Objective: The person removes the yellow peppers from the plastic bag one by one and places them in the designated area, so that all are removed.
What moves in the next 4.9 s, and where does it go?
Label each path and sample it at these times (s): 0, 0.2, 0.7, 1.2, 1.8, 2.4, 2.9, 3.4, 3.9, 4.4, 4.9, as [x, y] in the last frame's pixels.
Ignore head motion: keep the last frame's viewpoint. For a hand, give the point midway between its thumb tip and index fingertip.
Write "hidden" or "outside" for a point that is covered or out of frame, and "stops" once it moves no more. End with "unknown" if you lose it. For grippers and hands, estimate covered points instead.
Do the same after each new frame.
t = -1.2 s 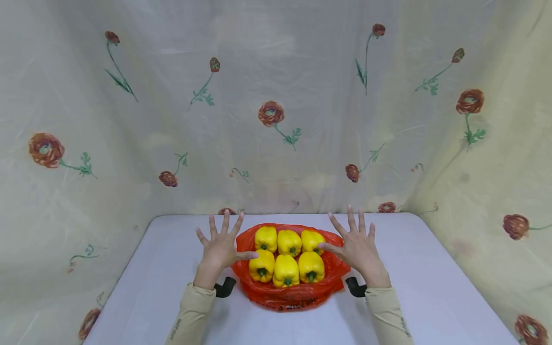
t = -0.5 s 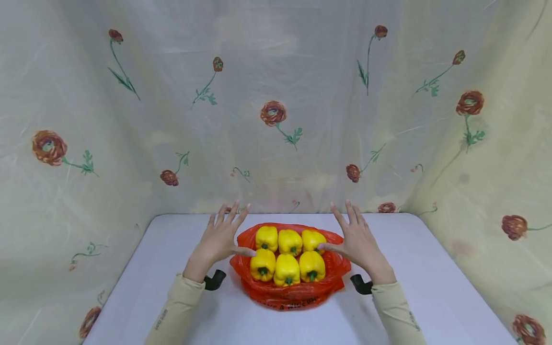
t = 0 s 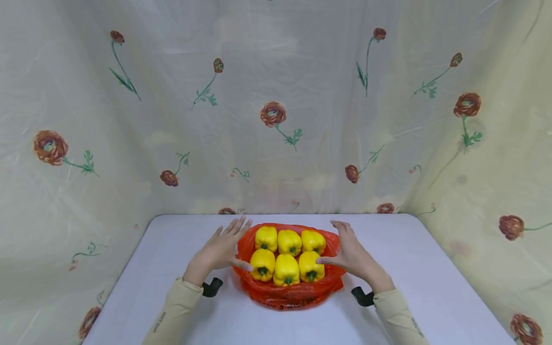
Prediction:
yellow bell pepper: [311, 266] [311, 266] [311, 266] [311, 266] [311, 267] [311, 268] [311, 269] [313, 266] [314, 264] [315, 262] [332, 245]
left hand: [259, 238] [258, 246] [260, 257] [261, 261] unknown
right hand: [326, 236] [322, 245] [318, 256] [316, 257] [315, 259] [316, 260] [316, 260] [318, 257] [319, 255] [321, 252] [335, 238]

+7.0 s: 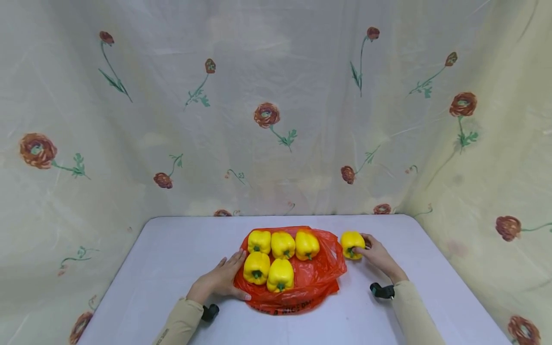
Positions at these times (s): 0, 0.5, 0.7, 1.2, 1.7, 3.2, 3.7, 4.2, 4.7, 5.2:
right hand: [355, 236] [355, 237] [355, 237] [358, 236] [361, 236] [320, 234] [301, 246] [294, 255] [290, 260] [289, 262]

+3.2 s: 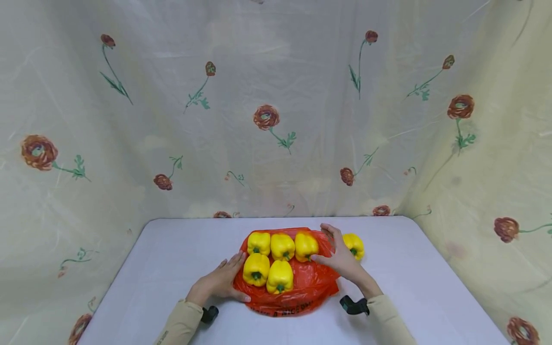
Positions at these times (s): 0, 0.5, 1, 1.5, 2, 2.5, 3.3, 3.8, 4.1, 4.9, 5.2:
yellow bell pepper: [280, 277] [280, 277] [280, 277] [280, 277] [280, 277] [279, 277] [281, 275] [283, 269] [285, 266] [307, 248] [318, 242]
right hand: [320, 235] [300, 247] [294, 256] [290, 262] [289, 264] [287, 267] [289, 263] [292, 258] [294, 255] [313, 241] [324, 235]

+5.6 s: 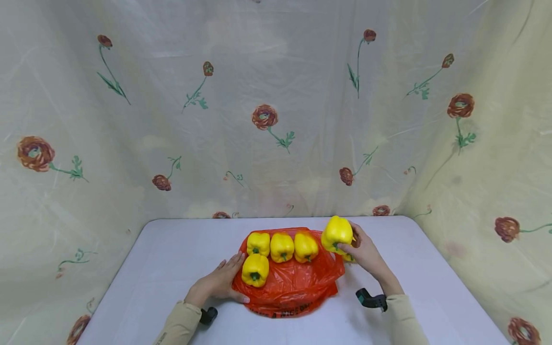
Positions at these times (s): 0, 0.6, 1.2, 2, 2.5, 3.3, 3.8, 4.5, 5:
yellow bell pepper: [337, 235] [361, 232] [375, 236] [378, 248] [377, 253] [381, 254] stops
right hand: [342, 228] [365, 224] [379, 229] [383, 240] [382, 243] [383, 240] [388, 239] [391, 236] [392, 228]

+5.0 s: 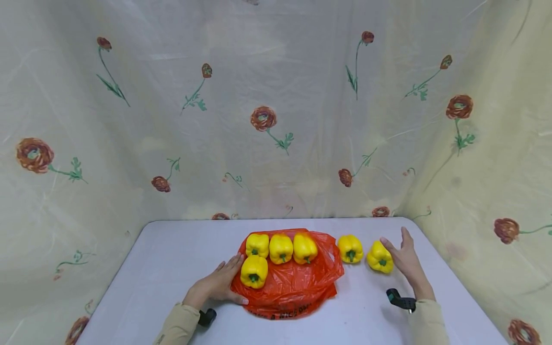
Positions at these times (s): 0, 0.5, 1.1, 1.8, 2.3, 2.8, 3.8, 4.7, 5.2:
right hand: [391, 229] [375, 224] [346, 226] [310, 242] [296, 251] [284, 253] [266, 261] stops

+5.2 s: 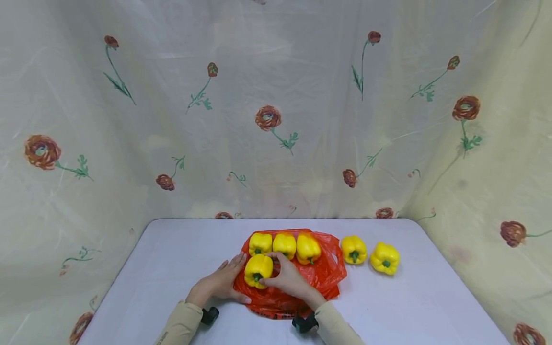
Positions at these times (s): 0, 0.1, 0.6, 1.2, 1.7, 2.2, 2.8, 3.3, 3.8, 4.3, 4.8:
yellow bell pepper: [259, 270] [259, 270] [268, 263] [289, 248] [325, 235] [366, 231] [401, 239] [411, 253] [420, 265] [416, 267] [416, 269]
right hand: [269, 261] [270, 260] [279, 253] [301, 240] [332, 228] [372, 224] [404, 231] unknown

